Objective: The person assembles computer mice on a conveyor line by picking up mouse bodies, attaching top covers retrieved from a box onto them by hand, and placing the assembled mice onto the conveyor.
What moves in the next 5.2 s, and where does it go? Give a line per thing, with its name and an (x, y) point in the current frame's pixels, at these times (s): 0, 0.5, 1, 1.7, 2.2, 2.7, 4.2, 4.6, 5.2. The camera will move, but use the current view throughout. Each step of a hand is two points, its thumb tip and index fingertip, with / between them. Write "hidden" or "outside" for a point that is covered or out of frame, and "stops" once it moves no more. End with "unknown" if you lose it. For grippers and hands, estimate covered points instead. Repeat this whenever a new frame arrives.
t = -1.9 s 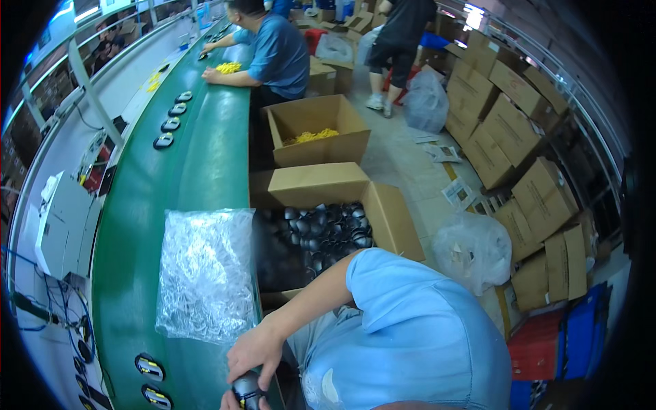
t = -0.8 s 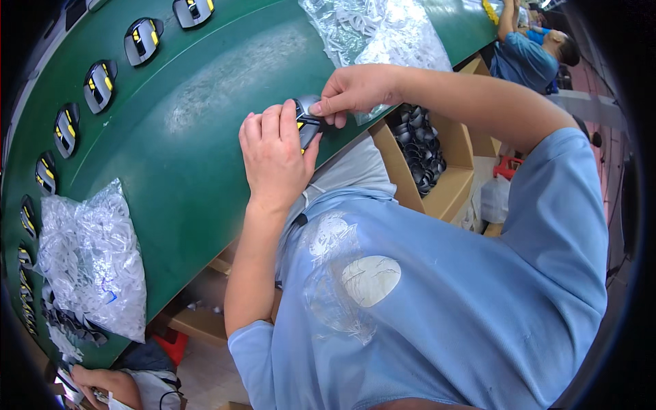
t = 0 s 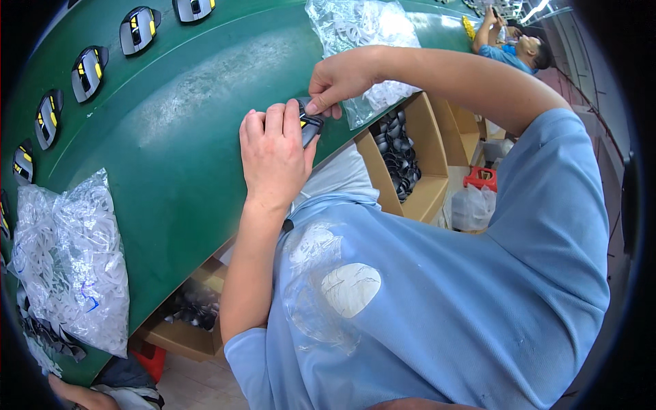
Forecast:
grey and yellow mouse shell with cover: (306, 122) (300, 125) (284, 177) (284, 215) (294, 220) (292, 195) (264, 131) (273, 130) (252, 133)
left hand: (309, 138)/(294, 102) (304, 135)/(289, 101) (300, 162)/(238, 120) (285, 197)/(258, 178) (301, 204)/(265, 177) (255, 176)/(255, 170) (269, 152)/(243, 112) (277, 148)/(256, 110) (254, 138)/(230, 113)
right hand: (304, 112)/(331, 113) (311, 120)/(317, 102) (320, 204)/(301, 174) (316, 240)/(304, 216) (325, 242)/(314, 219) (323, 223)/(311, 175) (291, 110)/(298, 110) (277, 118)/(294, 103) (309, 143)/(277, 91)

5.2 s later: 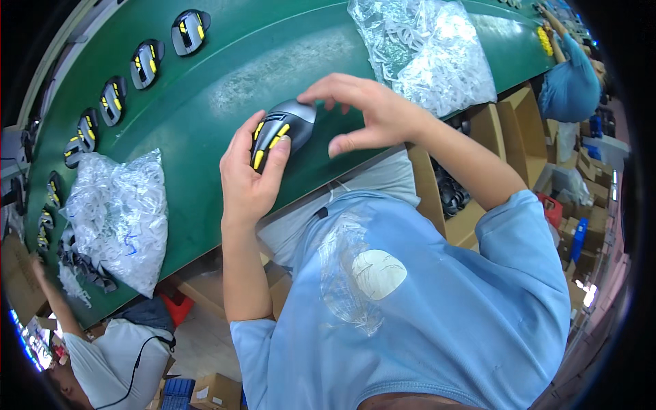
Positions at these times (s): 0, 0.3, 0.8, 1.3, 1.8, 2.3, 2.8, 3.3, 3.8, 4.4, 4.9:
grey and yellow mouse shell with cover: (282, 133) (302, 136) (270, 109) (286, 129) (302, 129) (293, 131) (298, 158) (296, 147) (339, 164) (343, 158) (347, 159)
left hand: (281, 139)/(264, 113) (267, 127)/(292, 113) (268, 126)/(247, 91) (288, 146)/(270, 104) (306, 144)/(294, 102) (301, 141)/(281, 101) (299, 172)/(285, 126) (261, 129)/(279, 131) (291, 157)/(341, 158) (280, 154)/(341, 157) (350, 189)/(314, 129)
right hand: (331, 149)/(302, 98) (325, 140)/(303, 91) (350, 110)/(339, 89) (298, 120)/(312, 109) (307, 116)/(337, 114) (306, 117)/(326, 108) (323, 168)/(304, 125) (319, 145)/(297, 121) (357, 183)/(323, 132) (365, 178)/(327, 127) (358, 159)/(340, 117)

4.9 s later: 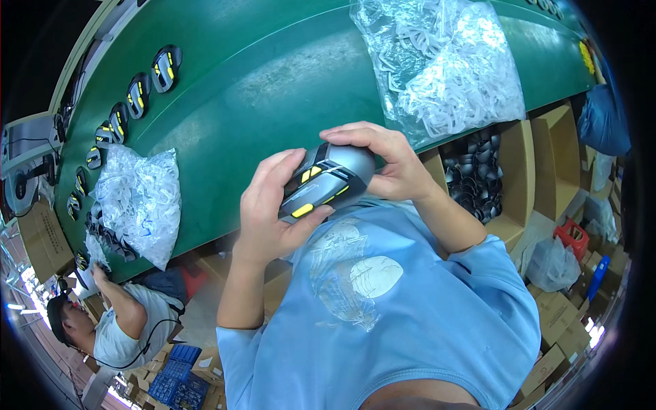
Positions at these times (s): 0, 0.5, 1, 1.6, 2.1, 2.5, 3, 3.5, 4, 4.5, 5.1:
grey and yellow mouse shell with cover: (326, 181) (323, 181) (269, 70) (220, 39) stops
black and yellow mouse body: (138, 94) (138, 94) (138, 94) (127, 103) (217, 118) (295, 139) (299, 136) (276, 139) (270, 140) (301, 142) (306, 156)
grey mouse top cover: hidden hidden hidden hidden hidden hidden hidden hidden (460, 155) (352, 110) (325, 146)
small translucent plastic strip: hidden hidden hidden (432, 56) (389, 59) (293, 133) hidden hidden hidden hidden hidden
left hand: (330, 208)/(299, 147) (323, 205)/(306, 154) (271, 91)/(248, 57) (131, 89)/(107, 101) (236, 126)/(199, 100) (312, 147)/(284, 116) (300, 146)/(289, 120) (282, 146)/(267, 121) (280, 148)/(263, 122) (329, 170)/(288, 129) (312, 165)/(296, 123)
right hand: (348, 176)/(327, 135) (354, 174)/(325, 168) (357, 155)/(360, 119) (435, 65)/(435, 59) (394, 64)/(393, 57) (308, 142)/(304, 136) (319, 161)/(298, 138) (441, 151)/(442, 154) (464, 156)/(465, 149) (371, 126)/(361, 101) (327, 157)/(305, 127)

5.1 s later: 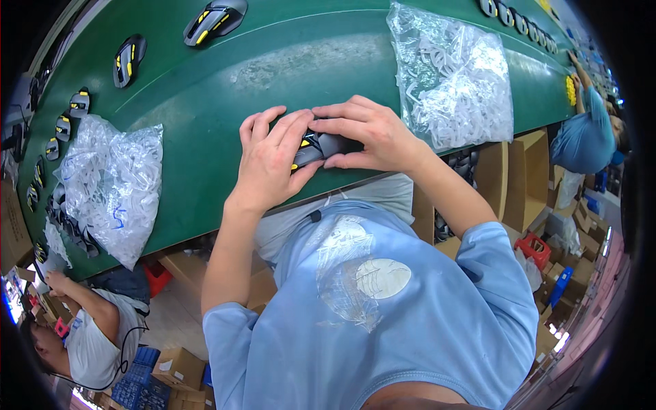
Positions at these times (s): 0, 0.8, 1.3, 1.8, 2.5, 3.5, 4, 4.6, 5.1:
black and yellow mouse body: (314, 150) (314, 142) (316, 141) (317, 141) (325, 140) (323, 140) (298, 148) (278, 3) (278, 3)
black and yellow mouse body: (128, 60) (128, 60) (128, 60) (128, 60) (128, 60) (128, 60) (128, 60) (128, 60) (93, 92)
grey mouse top cover: (336, 142) (335, 131) (334, 129) (334, 131) (340, 132) (336, 135) (313, 67) outside outside
left hand: (315, 161)/(308, 114) (314, 158)/(310, 115) (315, 157)/(311, 114) (316, 158)/(310, 115) (326, 155)/(316, 114) (335, 148)/(324, 119) (318, 152)/(304, 119) (259, 80)/(238, 47) (101, 85)/(78, 96)
right hand: (335, 154)/(319, 120) (335, 153)/(318, 113) (338, 147)/(325, 113) (342, 147)/(326, 116) (347, 149)/(332, 117) (316, 136)/(352, 129) (304, 145)/(321, 136) (529, 360)/(601, 284) (484, 117)/(488, 86)

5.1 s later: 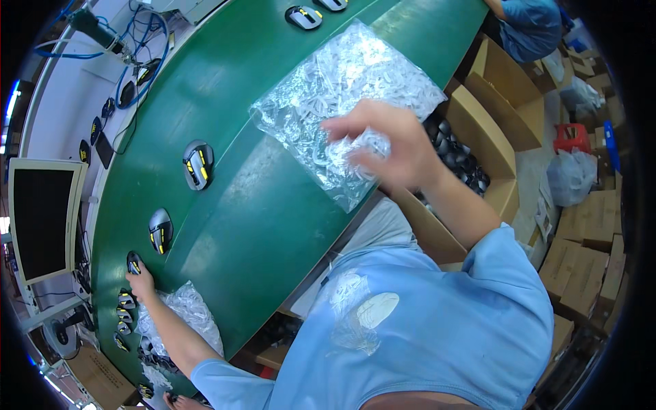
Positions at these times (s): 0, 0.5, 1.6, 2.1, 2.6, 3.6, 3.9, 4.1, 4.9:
black and yellow mouse body: (134, 263) (212, 235) (265, 236) (264, 233) (268, 227) (244, 239) (242, 240) (239, 242) (272, 243)
grey mouse top cover: hidden hidden hidden hidden hidden hidden (435, 167) (431, 166) (283, 224)
small translucent plastic strip: hidden hidden (328, 247) (259, 227) (261, 228) hidden hidden hidden hidden
left hand: (138, 257)/(124, 270) (236, 233)/(207, 222) (331, 260)/(326, 262) (293, 238)/(247, 218) (278, 233)/(249, 216) (255, 240)/(230, 224) (254, 240)/(228, 224) (251, 243)/(226, 228) (284, 247)/(255, 227)
right hand: (340, 156)/(325, 129) (335, 101)/(335, 85) (328, 248)/(318, 248) (271, 225)/(266, 221) (287, 240)/(267, 230) (409, 171)/(411, 168) (430, 177)/(433, 172) (431, 162)/(431, 159) (269, 220)/(256, 210)

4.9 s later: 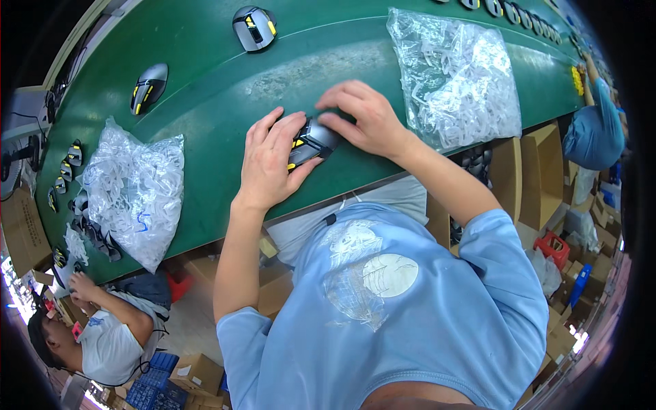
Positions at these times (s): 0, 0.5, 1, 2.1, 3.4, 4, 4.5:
black and yellow mouse body: (306, 145) (310, 143) (324, 144) (328, 147) (233, 36) stops
black and yellow mouse body: (465, 0) (465, 0) (465, 0) (465, 0) (465, 0) outside (378, 125)
grey mouse top cover: (324, 134) (321, 136) (334, 137) (336, 143) (246, 20) stops
small translucent plastic strip: hidden hidden hidden hidden (425, 68) (408, 53) (370, 104)
left hand: (315, 157)/(304, 117) (324, 154)/(306, 113) (339, 149)/(325, 118) (347, 150)/(332, 119) (380, 3)/outside outside (340, 135)/(339, 95)
right hand: (327, 119)/(323, 99) (334, 138)/(325, 118) (335, 139)/(359, 133) (333, 137)/(366, 140) (423, 80)/(428, 77) (406, 66)/(414, 66) (386, 112)/(387, 105)

